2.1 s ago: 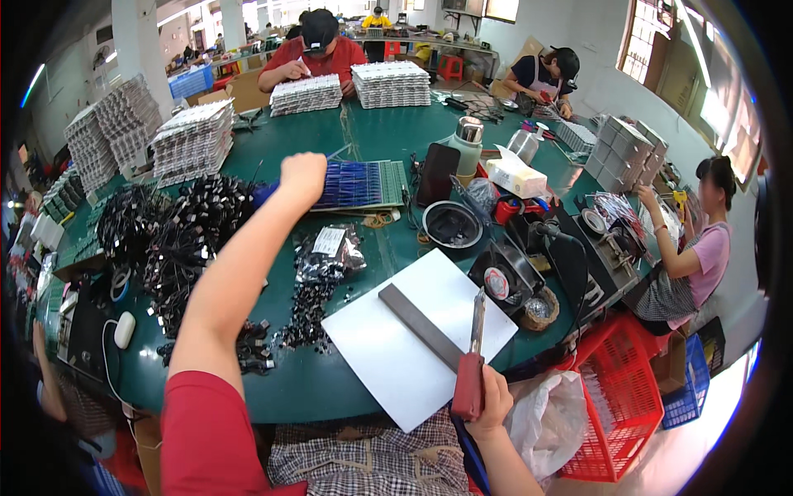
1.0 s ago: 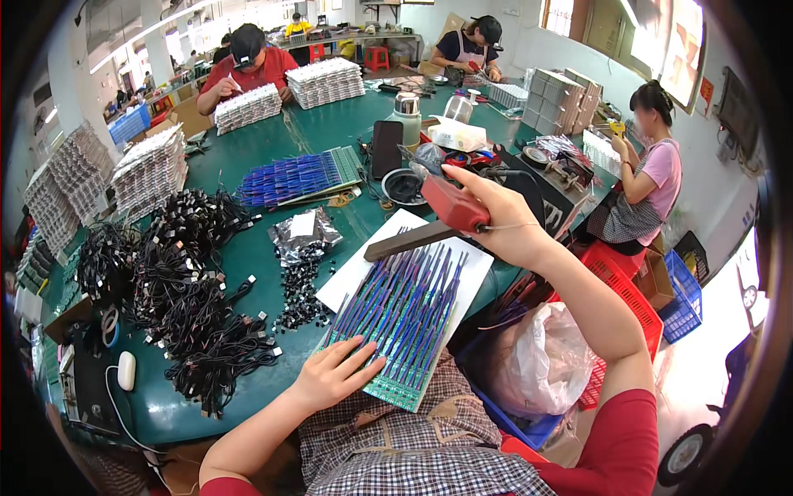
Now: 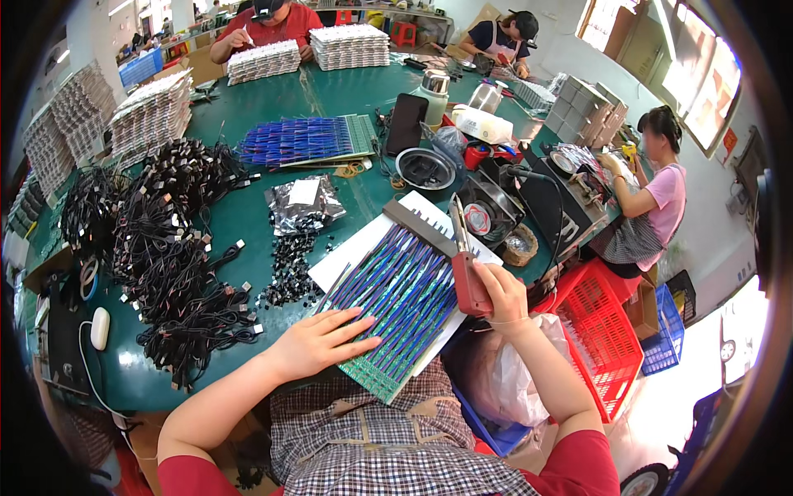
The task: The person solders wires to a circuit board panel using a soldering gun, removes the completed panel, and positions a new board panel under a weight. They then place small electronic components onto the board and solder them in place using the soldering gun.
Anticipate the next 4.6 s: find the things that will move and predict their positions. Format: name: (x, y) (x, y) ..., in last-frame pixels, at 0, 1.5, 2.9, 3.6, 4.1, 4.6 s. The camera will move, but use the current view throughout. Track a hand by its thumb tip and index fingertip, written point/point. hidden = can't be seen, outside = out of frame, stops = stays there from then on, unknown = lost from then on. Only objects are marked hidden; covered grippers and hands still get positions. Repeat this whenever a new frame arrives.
red soldering gun: (468, 270) (491, 319) (518, 344) (517, 346) (479, 336) (477, 327)
dark flat metal bar weight: (428, 233) (450, 232) (457, 237) stops
small black three-pin component: hidden hidden hidden (306, 305) (321, 330) hidden
left hand: (345, 348)/(378, 340) (387, 366)/(411, 349) (394, 366)/(423, 350) (303, 309)/(300, 303) (316, 333)/(317, 329) (298, 320)/(304, 308)
right hand: (478, 293)/(477, 261) (451, 347)/(493, 311) (480, 360)/(517, 332) (504, 380)/(505, 354) (467, 373)/(462, 356) (466, 360)/(462, 345)

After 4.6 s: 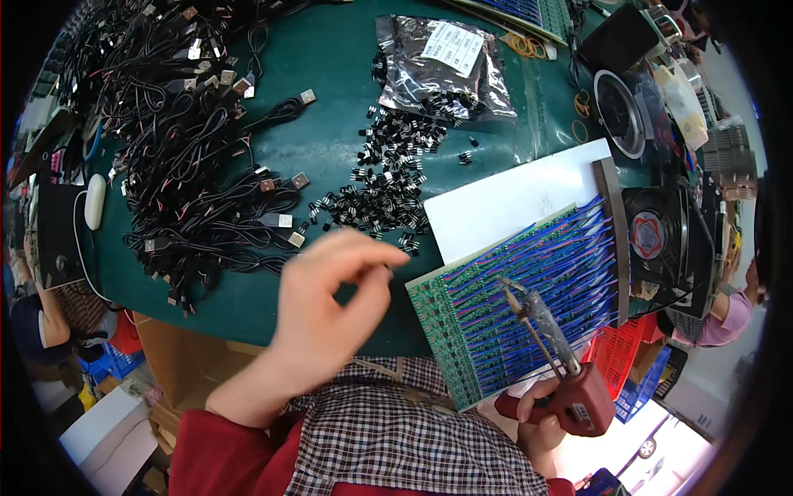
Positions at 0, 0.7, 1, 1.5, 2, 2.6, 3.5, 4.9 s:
red soldering gun: (577, 383) (583, 404) (573, 420) (544, 408) (546, 402) (535, 392) (551, 404) (565, 414)
left hand: (377, 277)/(393, 262) (455, 250)/(452, 231) (473, 262)/(466, 247) (470, 273)/(481, 260) (466, 273)/(478, 257) (468, 275)/(481, 255) (468, 277)/(483, 259) outside
right hand: (547, 426)/(547, 378) (557, 438)/(573, 391) (545, 454)/(556, 407) (508, 446)/(516, 399) (508, 440)/(516, 393) (499, 429)/(510, 379) (514, 446)/(526, 395) (535, 448)/(533, 404)

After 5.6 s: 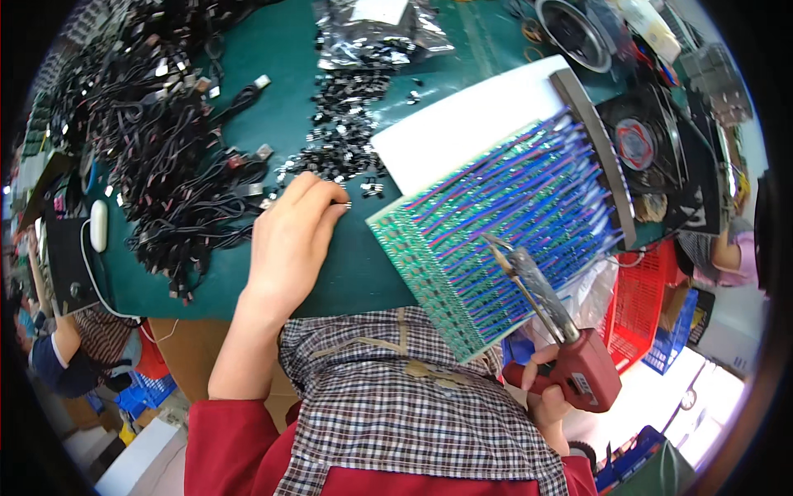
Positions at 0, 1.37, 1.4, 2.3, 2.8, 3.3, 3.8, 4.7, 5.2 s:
red soldering gun: (579, 355) (573, 367) (573, 366) (579, 377) (571, 387) (556, 383) (562, 382) (556, 390) (554, 382)
small black three-pin component: (343, 205) (343, 238) (348, 240) (342, 214) hidden hidden hidden hidden hidden
left hand: (334, 211)/(334, 202) (336, 235)/(341, 225) (339, 238)/(344, 228) (340, 225)/(344, 208) (463, 256)/(456, 240) (468, 257)/(466, 241) (467, 263)/(471, 245) (476, 264)/(469, 245) (468, 273)/(466, 251)
right hand: (552, 393)/(543, 344) (543, 412)/(537, 359) (543, 412)/(537, 360) (555, 418)/(552, 368) (545, 427)/(541, 379) (510, 404)/(515, 385) (531, 422)/(536, 371) (527, 422)/(530, 387) (508, 400)/(518, 386)

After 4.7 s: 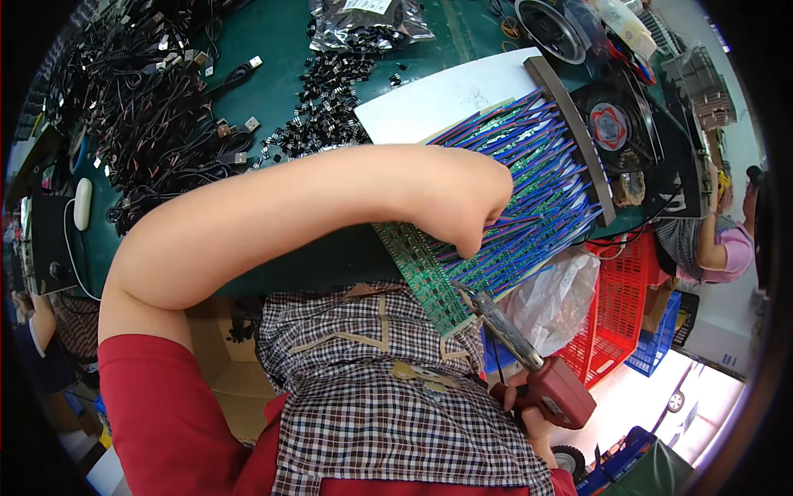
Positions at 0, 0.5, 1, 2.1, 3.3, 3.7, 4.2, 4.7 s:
red soldering gun: (550, 378) (546, 372) (544, 367) (556, 371) (564, 327) (554, 315) (534, 312) (529, 313)
small black three-pin component: hidden hidden hidden hidden (354, 213) (350, 201) stops
left hand: (461, 243)/(453, 225) (453, 251)/(451, 230) (454, 254)/(453, 235) (450, 254)/(451, 233) (353, 223)/(357, 213) (358, 217)/(350, 186) (359, 220)/(346, 186) (359, 219)/(344, 190)
right hand: (523, 413)/(521, 379) (499, 394)/(508, 379) (522, 405)/(514, 367) (536, 412)/(530, 365) (546, 374)/(519, 332) (537, 366)/(511, 324) (507, 353)/(496, 338) (500, 365)/(503, 312)

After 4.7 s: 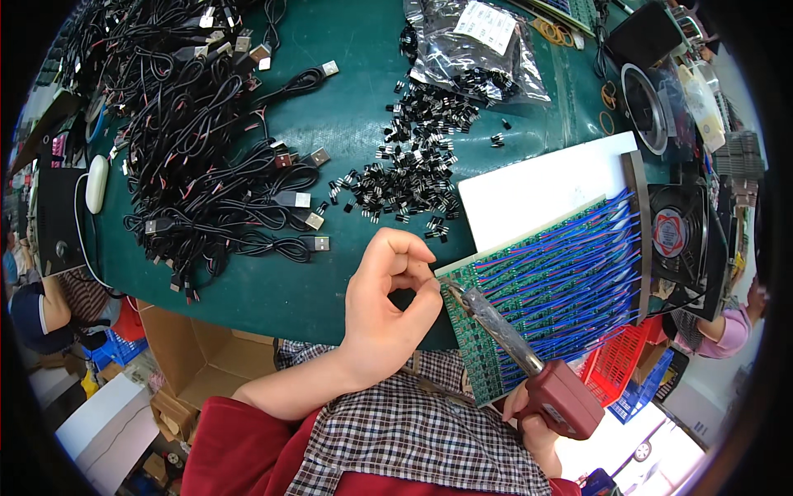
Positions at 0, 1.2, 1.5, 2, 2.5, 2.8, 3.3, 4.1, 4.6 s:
red soldering gun: (550, 384) (555, 388) (560, 389) (577, 386) (573, 389) (570, 390) (518, 373) (535, 378) (591, 453)
small black three-pin component: hidden hidden hidden (429, 233) (418, 292) (432, 297) (374, 289) (383, 282) (388, 279)
left hand: (430, 285)/(424, 257) (428, 283)/(420, 259) (410, 280)/(402, 241) (420, 242)/(421, 228) (408, 296)/(408, 288) (422, 299)/(425, 291) (371, 285)/(377, 276) (374, 275)/(373, 265) (371, 276)/(371, 259)
right hand: (515, 426)/(527, 375) (528, 427)/(518, 389) (537, 426)/(522, 392) (553, 428)/(539, 386) (549, 430)/(532, 392) (546, 432)/(530, 389) (502, 408)/(520, 358) (510, 415)/(525, 380) (560, 477)/(569, 435)

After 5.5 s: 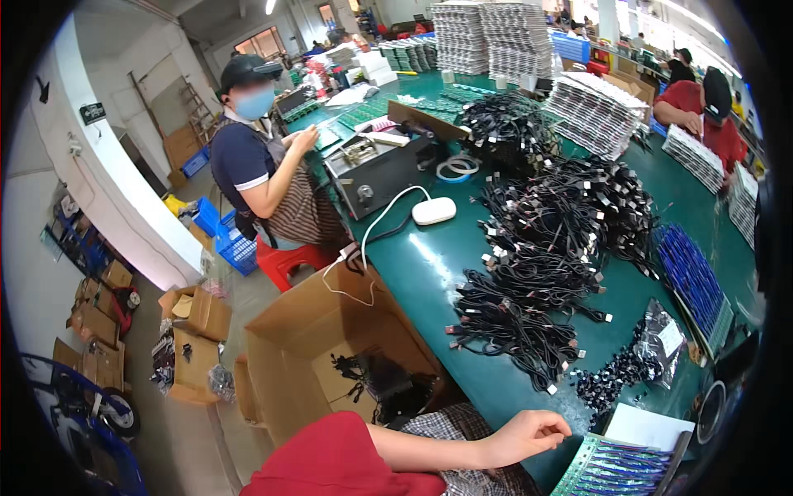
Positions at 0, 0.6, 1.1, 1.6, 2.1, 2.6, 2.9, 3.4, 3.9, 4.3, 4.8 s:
small black three-pin component: hidden hidden (553, 461) (567, 441) stops
left hand: (562, 441)/(567, 437) (560, 454)/(569, 444) (552, 461)/(562, 431) (565, 442)/(581, 410) (565, 445)/(584, 417) (564, 445)/(584, 419) unknown
right hand: (606, 495)/(618, 491) outside unknown

